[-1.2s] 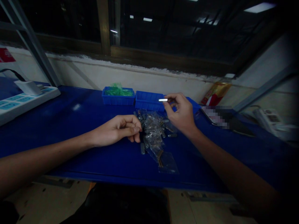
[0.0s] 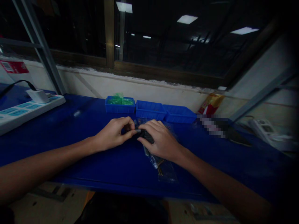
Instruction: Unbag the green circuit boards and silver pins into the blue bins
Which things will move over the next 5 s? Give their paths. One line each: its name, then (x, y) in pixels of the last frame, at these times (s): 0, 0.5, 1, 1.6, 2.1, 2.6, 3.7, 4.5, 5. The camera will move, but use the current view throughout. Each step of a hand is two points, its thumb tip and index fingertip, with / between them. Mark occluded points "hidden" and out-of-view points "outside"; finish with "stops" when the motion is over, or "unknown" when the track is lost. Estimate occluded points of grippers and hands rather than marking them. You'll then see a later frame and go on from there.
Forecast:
small silver pin: (138, 131) (140, 132) (141, 131) (140, 135) (141, 133) (142, 137) (141, 136) (142, 133) (165, 109)
left hand: (136, 132)/(134, 131) (137, 135)/(141, 131) (136, 132)/(139, 131) (137, 137)/(139, 137) (138, 135)/(138, 140) (138, 139)/(139, 143) (139, 139)/(143, 137) (136, 139)/(139, 141) (129, 136)/(135, 139)
right hand: (141, 138)/(140, 130) (144, 132)/(143, 133) (143, 136)/(141, 131) (144, 132)/(144, 138) (147, 133)/(144, 132) (145, 132)/(145, 137) (145, 136)/(150, 146) (145, 131)/(147, 140) (165, 110)/(165, 110)

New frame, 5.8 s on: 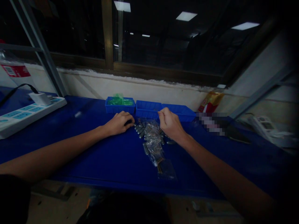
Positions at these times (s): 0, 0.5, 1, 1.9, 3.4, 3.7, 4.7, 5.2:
left hand: (133, 124)/(134, 122) (139, 126)/(139, 126) (138, 133)/(141, 128) (137, 131)/(141, 128) (136, 133)/(136, 131) (136, 132)/(134, 131) stops
right hand: (158, 113)/(159, 117) (142, 133)/(144, 125) (144, 128)/(144, 130) (144, 129)/(142, 128) (142, 131)/(141, 129) (140, 130)/(141, 129) (140, 134)/(142, 133) (140, 132)/(143, 136)

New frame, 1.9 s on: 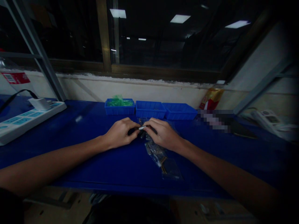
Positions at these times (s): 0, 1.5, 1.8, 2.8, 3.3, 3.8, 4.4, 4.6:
left hand: (138, 131)/(141, 128) (137, 133)/(137, 132) (137, 132)/(135, 132) (137, 132)/(133, 133) (139, 133)/(134, 134) (138, 136)/(133, 136) (138, 133)/(136, 130) (139, 133)/(135, 133)
right hand: (144, 129)/(143, 128) (143, 131)/(142, 129) (141, 129)/(142, 129) (141, 133)/(143, 132) (141, 132)/(145, 136) (142, 135)/(143, 134) (143, 128)/(147, 136) (142, 129)/(146, 136)

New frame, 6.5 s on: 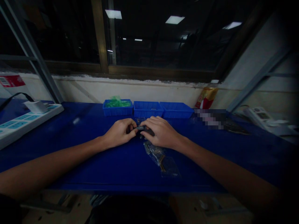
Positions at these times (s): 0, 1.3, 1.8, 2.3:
small silver pin: (140, 128) (147, 121) (145, 123) (138, 128)
right hand: (143, 133)/(142, 128) (145, 123)/(145, 121) (144, 125)/(142, 123) (142, 128)/(139, 127)

